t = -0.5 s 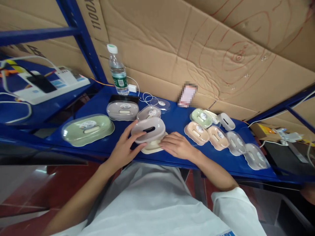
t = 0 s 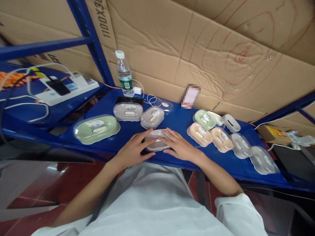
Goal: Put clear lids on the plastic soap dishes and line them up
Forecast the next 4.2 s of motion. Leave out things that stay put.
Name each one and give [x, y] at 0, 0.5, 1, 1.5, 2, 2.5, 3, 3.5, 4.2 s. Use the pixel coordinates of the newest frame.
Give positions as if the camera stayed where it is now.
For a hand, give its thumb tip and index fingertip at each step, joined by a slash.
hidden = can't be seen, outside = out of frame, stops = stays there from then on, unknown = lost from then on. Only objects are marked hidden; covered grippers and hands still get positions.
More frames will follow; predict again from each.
grey slotted soap dish insert: [157, 140] [159, 139] [159, 138] [158, 141] [160, 141] [160, 136] [162, 132] [170, 126] [173, 126]
clear lid with sticker: [163, 106] [167, 107] [167, 114] [159, 139] [161, 139] [161, 135] [162, 131] [169, 124] [173, 124]
grey lidded soap dish: [128, 111] [128, 111] [128, 111] [128, 111] [128, 111] [128, 111] [128, 111] [128, 111] [136, 112]
left hand: [154, 152]/[158, 140] [152, 149]/[155, 140] [153, 149]/[148, 131] [153, 150]/[150, 131] [154, 151]/[152, 131] [152, 146]/[154, 130] [151, 145]/[153, 131] [151, 143]/[152, 130] [147, 124]/[146, 115]
right hand: [164, 153]/[157, 140] [164, 112]/[164, 102] [168, 121]/[168, 110] [160, 153]/[156, 136] [161, 149]/[154, 140] [163, 145]/[160, 132] [167, 141]/[163, 127] [170, 134]/[175, 120] [171, 134]/[179, 120]

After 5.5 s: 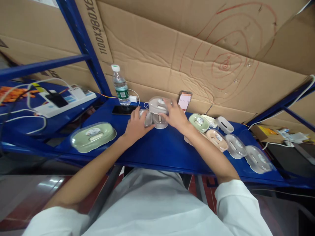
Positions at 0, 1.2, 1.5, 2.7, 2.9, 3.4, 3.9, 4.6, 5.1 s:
cream soap dish base: [211, 122] [211, 122] [211, 122] [211, 124] [211, 125] [212, 122] [213, 120] [156, 145] [138, 137]
clear lid with sticker: hidden hidden hidden [212, 122] [211, 122] [210, 119] [209, 115] [152, 136] [161, 135]
left hand: [153, 125]/[147, 113] [146, 140]/[144, 125] [147, 141]/[146, 126] [147, 141]/[148, 136] [147, 142]/[148, 136] [146, 142]/[148, 136] [147, 141]/[148, 136] [152, 155]/[143, 127] [131, 143]/[132, 133]
right hand: [160, 115]/[163, 100] [165, 128]/[165, 123] [173, 130]/[172, 130] [203, 119]/[207, 114] [202, 122]/[205, 115] unknown

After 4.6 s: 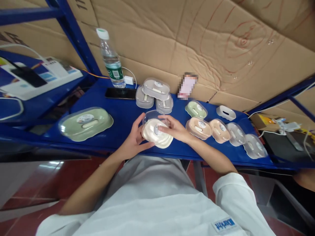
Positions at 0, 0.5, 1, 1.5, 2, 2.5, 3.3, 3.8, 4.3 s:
cream soap dish base: [158, 134] [137, 125] [146, 131] [155, 134] [151, 139] [150, 141] [151, 143] [151, 140] [151, 136]
clear lid with sticker: [155, 125] [163, 122] [173, 124] stops
grey slotted soap dish insert: [226, 113] [226, 113] [225, 112] [194, 109] [153, 131] [151, 132] [151, 137] [150, 135] [150, 132]
left hand: [154, 143]/[143, 113] [130, 131]/[130, 120] [139, 138]/[137, 132] [149, 143]/[147, 126] [149, 144]/[150, 130] [148, 147]/[147, 131] [147, 150]/[150, 134] [147, 146]/[149, 134] [147, 146]/[148, 136]
right hand: [154, 130]/[154, 119] [165, 121]/[165, 111] [225, 113]/[228, 110] [208, 114]/[204, 108] [158, 142]/[151, 137] [160, 142]/[151, 139] [155, 149]/[150, 143] [157, 144]/[154, 132] [171, 150]/[173, 139]

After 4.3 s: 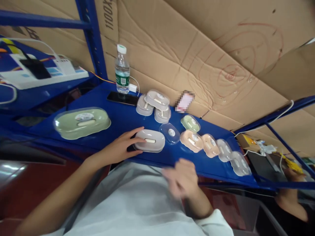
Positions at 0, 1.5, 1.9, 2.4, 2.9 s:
clear lid with sticker: [170, 133] [145, 141] [144, 140] [148, 139] [156, 147]
grey slotted soap dish insert: [149, 140] [144, 143] [143, 142] [148, 141] [157, 150]
left hand: [143, 154]/[145, 144] [144, 154]/[146, 130] [144, 154]/[145, 131] [143, 154]/[145, 132] [145, 167]/[146, 134]
right hand: [166, 161]/[170, 150] [145, 154]/[139, 141] [148, 154]/[143, 138] [224, 131]/[207, 118] [160, 165]/[161, 143]

